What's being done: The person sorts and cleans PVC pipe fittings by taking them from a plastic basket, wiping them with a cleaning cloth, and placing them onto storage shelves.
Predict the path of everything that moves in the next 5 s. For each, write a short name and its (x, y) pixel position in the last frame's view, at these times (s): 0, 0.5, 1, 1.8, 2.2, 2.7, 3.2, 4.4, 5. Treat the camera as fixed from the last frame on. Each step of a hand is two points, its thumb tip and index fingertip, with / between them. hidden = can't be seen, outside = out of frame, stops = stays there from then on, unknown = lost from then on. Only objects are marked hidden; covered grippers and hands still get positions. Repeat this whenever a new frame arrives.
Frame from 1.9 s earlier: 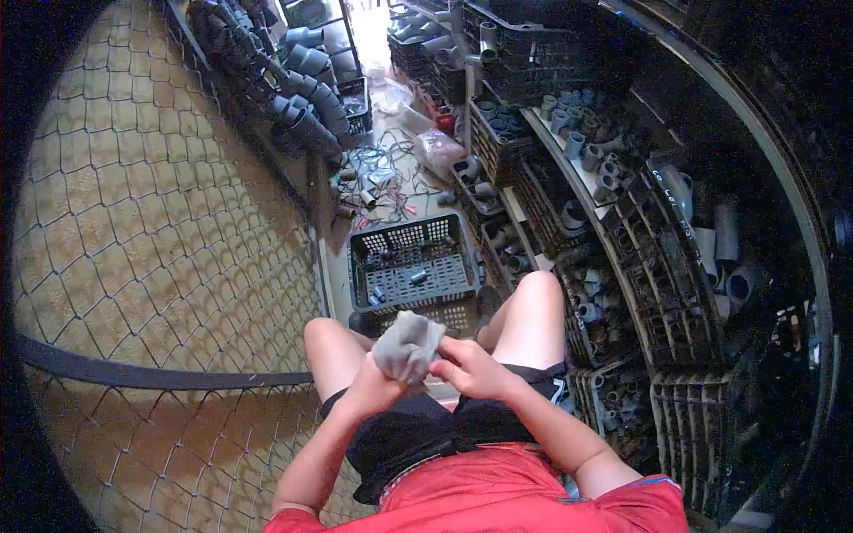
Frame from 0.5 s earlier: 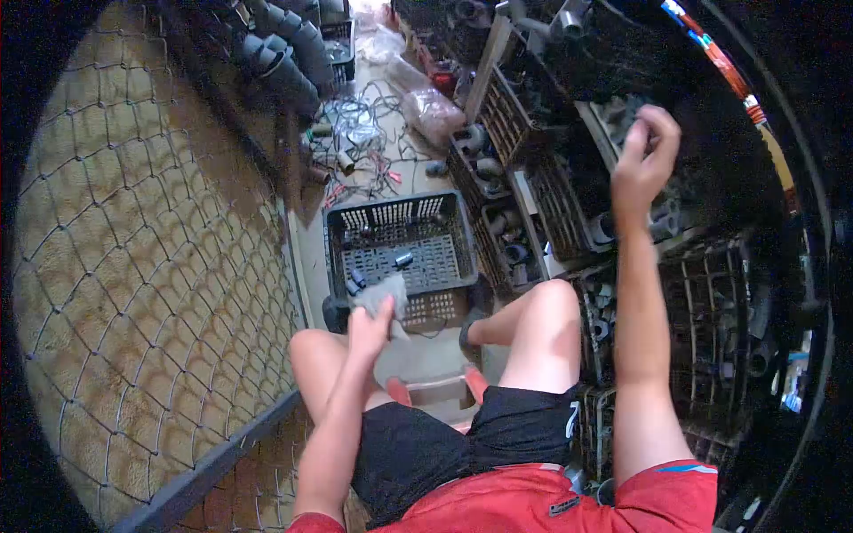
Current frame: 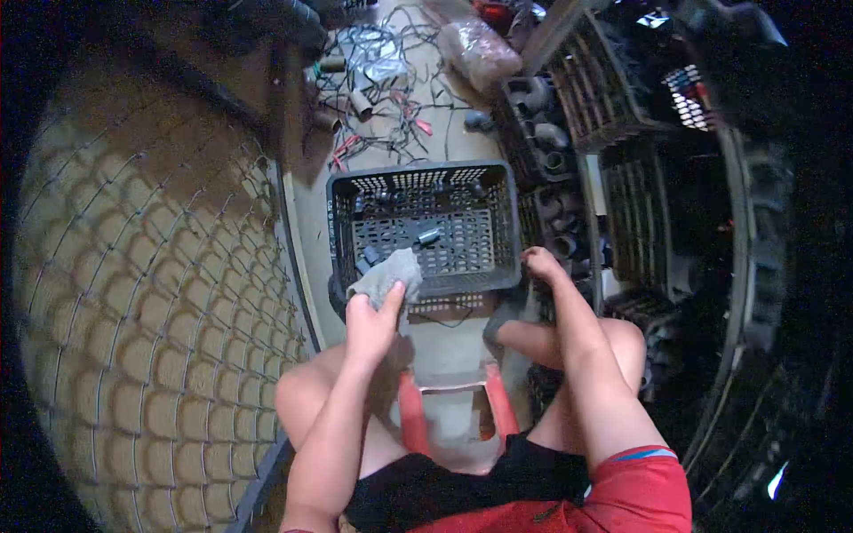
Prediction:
grey-green cleaning cloth: (391, 276) (404, 276) (423, 281) (417, 271) (410, 264) (412, 271) (403, 273) (436, 280) (444, 278)
small dark grey PVC fitting: hidden hidden (544, 254) (822, 262) hidden hidden hidden hidden hidden
left hand: (400, 285)/(395, 281) (417, 290)/(416, 289) (433, 293)/(426, 289) (428, 281)/(416, 273) (420, 274)/(406, 274) (424, 282)/(415, 274) (413, 284)/(407, 277) (445, 301)/(442, 292) (455, 298)/(450, 292)
right hand: (528, 260)/(524, 258) (502, 234)/(503, 234) (536, 249)/(544, 247) (819, 252)/(825, 256) (789, 258)/(798, 263) (816, 290)/(825, 279) (535, 250)/(544, 251) (512, 239)/(513, 221) (522, 257)/(522, 254)

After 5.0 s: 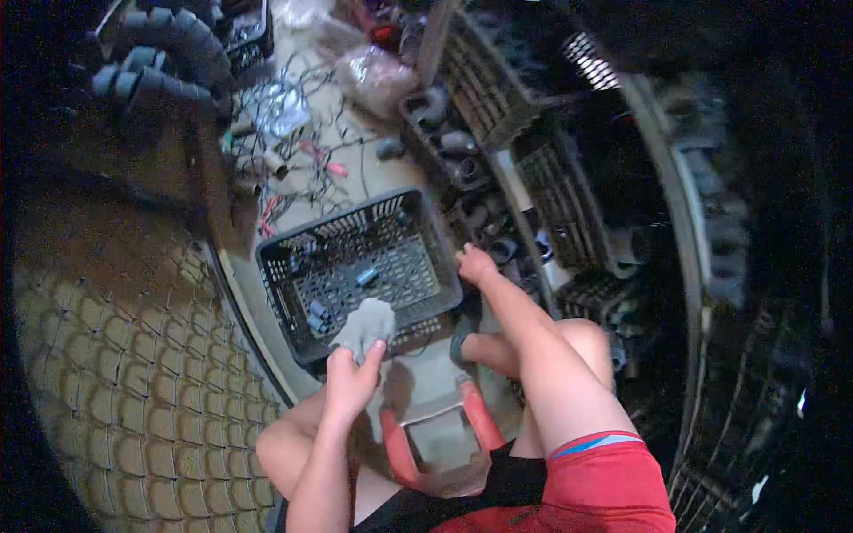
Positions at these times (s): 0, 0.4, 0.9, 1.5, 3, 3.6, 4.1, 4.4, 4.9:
grey-green cleaning cloth: (365, 326) (342, 322) (358, 316) (352, 318) (235, 337) (300, 328) (316, 326) (317, 320) (367, 420)
small blue-grey PVC fitting: hidden (483, 287) (759, 150) (752, 175) hidden hidden hidden hidden hidden
blue-grey PVC coupling: (367, 277) (367, 277) (367, 277) (367, 277) (367, 277) (395, 297) (383, 287) (387, 312) (406, 405)
left hand: (380, 344)/(377, 338) (356, 335)/(352, 332) (366, 325)/(355, 322) (361, 327)/(354, 322) (246, 351)/(253, 338) (299, 342)/(305, 330) (315, 343)/(326, 339) (318, 334)/(329, 329) (380, 438)/(374, 430)
right hand: (461, 273)/(461, 269) (493, 296)/(473, 272) (750, 151)/(760, 143) (743, 162)/(763, 165) (369, 287)/(368, 281) (409, 305)/(408, 293) (393, 302)/(379, 289) (374, 307)/(378, 300) (420, 419)/(407, 401)

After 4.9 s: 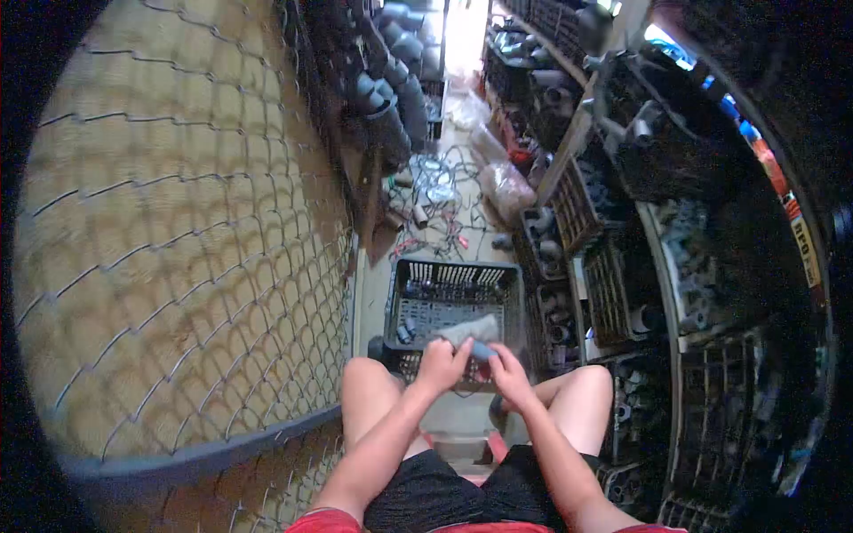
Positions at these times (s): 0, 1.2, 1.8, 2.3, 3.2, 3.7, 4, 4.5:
grey-green cleaning cloth: (468, 332) (514, 498) (517, 457) (557, 440) (494, 506) (500, 489) (491, 488) (446, 371)
blue-grey PVC coupling: (482, 352) (549, 454) (538, 460) (528, 465) (511, 480) (501, 471) (506, 467) (698, 225)
left hand: (472, 342)/(463, 348) (534, 511)/(539, 472) (512, 489)/(515, 461) (528, 491)/(530, 466) (513, 479)/(513, 481) (497, 469)/(489, 465) (502, 439)/(513, 440) (437, 343)/(453, 360)
right hand: (492, 354)/(485, 348) (571, 429)/(556, 440) (537, 447)/(525, 449) (549, 440)/(543, 424) (545, 482)/(529, 475) (519, 458)/(513, 457) (524, 452)/(526, 454) (694, 220)/(709, 221)

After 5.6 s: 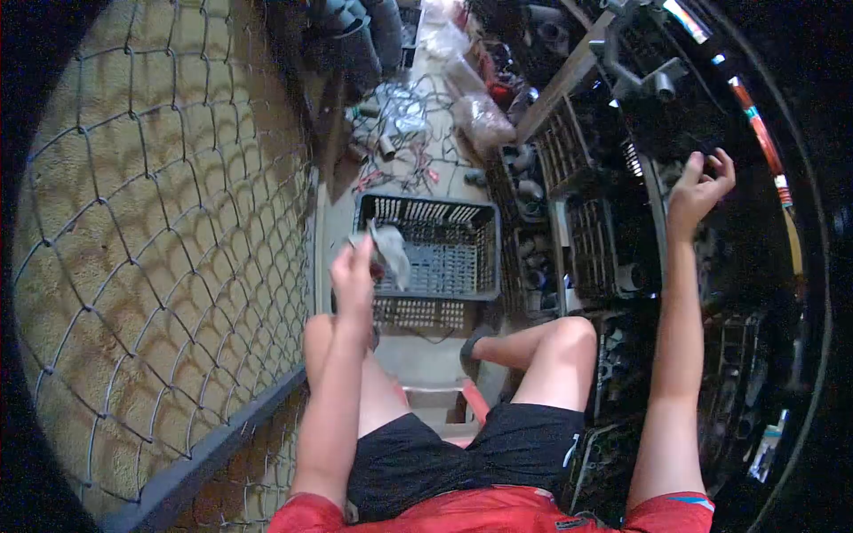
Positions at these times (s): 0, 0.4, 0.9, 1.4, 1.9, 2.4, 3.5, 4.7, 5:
grey-green cleaning cloth: (388, 251) (359, 211) (373, 209) (447, 241) (481, 407) (496, 479) (496, 448) (527, 471) (523, 455)
blue-grey PVC pipe fitting: (377, 267) (377, 267) (405, 264) (452, 259) (497, 403) (498, 448) (525, 431) stops
left hand: (366, 238)/(376, 245) (349, 201)/(347, 203) (366, 209)/(363, 205) (437, 259)/(440, 248) (501, 394)/(504, 404) (513, 460)/(525, 440) (517, 457)/(502, 444) (538, 486)/(535, 465) (541, 467)/(542, 445)
right hand: (694, 151)/(717, 149) (423, 251)/(421, 244) (368, 266)/(372, 266) (457, 257)/(445, 255) (518, 396)/(513, 396) (506, 437)/(493, 433) (529, 445)/(515, 435) (515, 443)/(508, 427) (536, 427)/(523, 425)

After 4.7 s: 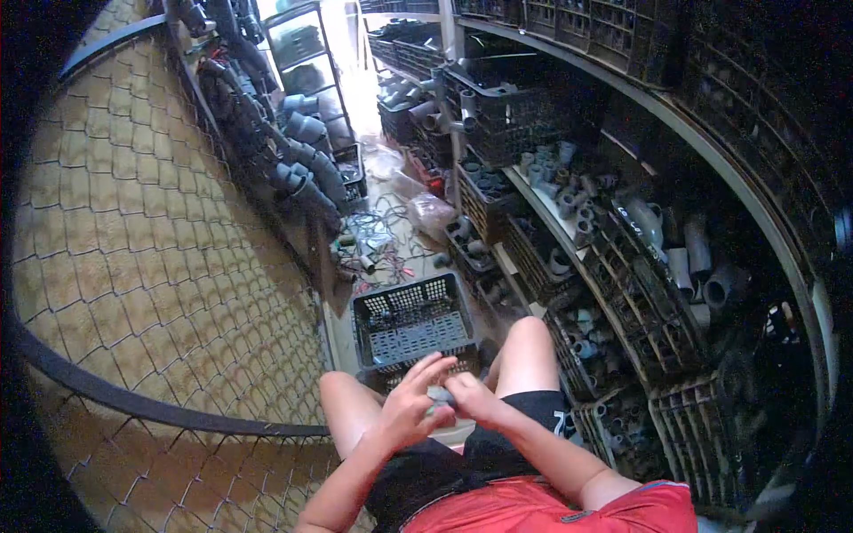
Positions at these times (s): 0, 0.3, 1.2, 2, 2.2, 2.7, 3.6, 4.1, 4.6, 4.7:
grey-green cleaning cloth: (437, 398) (424, 382) (384, 350) (382, 345) (381, 345) (322, 310) (322, 296) (411, 336) (430, 405) (434, 406)
blue-grey PVC pipe fitting: (435, 378) (434, 378) (554, 148) (550, 154) (559, 151) hidden hidden hidden hidden hidden
short blue-grey PVC fitting: (377, 360) (377, 360) (377, 360) (377, 360) (377, 360) (377, 360) (381, 343) hidden hidden hidden
left hand: (453, 412)/(448, 397) (436, 386)/(448, 379) (368, 332)/(383, 339) (364, 329)/(383, 338) (364, 329)/(382, 338) (312, 306)/(322, 307) (317, 297)/(325, 303) (419, 345)/(420, 322) (445, 409)/(444, 417) (447, 413)/(443, 421)
right hand: (440, 392)/(436, 384) (434, 364)/(434, 372) (542, 150)/(563, 143) (541, 162)/(556, 150) (546, 150)/(561, 142) (425, 254)/(425, 252) (378, 347)/(379, 346) (417, 360)/(421, 351) (427, 421)/(425, 408) (428, 422)/(426, 406)

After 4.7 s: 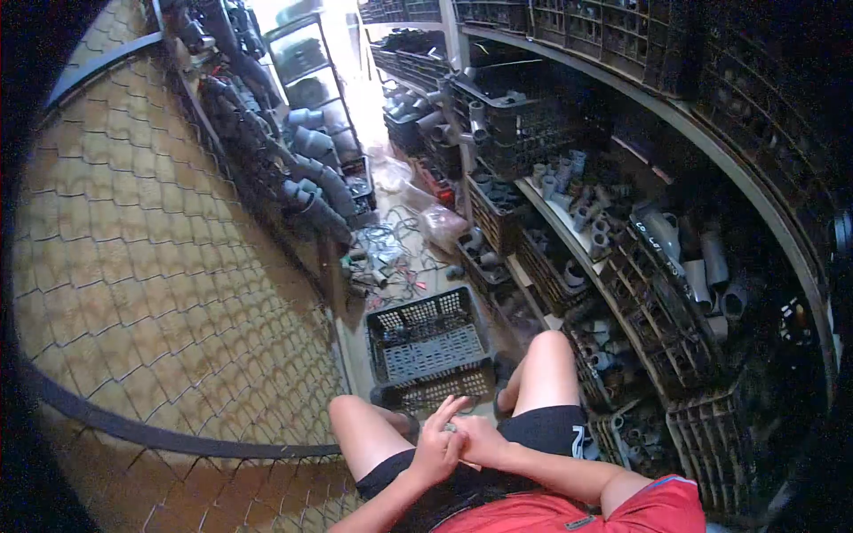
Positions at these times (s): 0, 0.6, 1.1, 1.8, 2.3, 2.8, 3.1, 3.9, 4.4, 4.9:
grey-green cleaning cloth: (452, 429) (463, 424) (436, 391) (432, 393) (430, 387) (420, 386) (414, 376) (348, 323) (348, 327) (418, 364)
short blue-grey PVC fitting: hidden hidden (448, 404) (443, 369) (530, 175) (521, 173) hidden hidden hidden hidden
dark grey PVC elbow fitting: hidden hidden hidden hidden hidden hidden hidden (402, 327) (392, 347) hidden
left hand: (465, 436)/(461, 443) (454, 428)/(463, 418) (444, 395)/(441, 388) (422, 373)/(440, 388) (419, 369)/(433, 381) (410, 366)/(426, 379) (401, 359)/(415, 364) (347, 324)/(347, 321) (350, 327)/(348, 327) (433, 381)/(426, 376)
right hand: (446, 444)/(444, 428) (458, 451)/(454, 445) (455, 390)/(436, 390) (467, 369)/(461, 352) (545, 169)/(553, 169) (544, 173)/(553, 166) (520, 171)/(522, 164) (407, 338)/(401, 332) (397, 350)/(393, 337) (425, 391)/(431, 381)

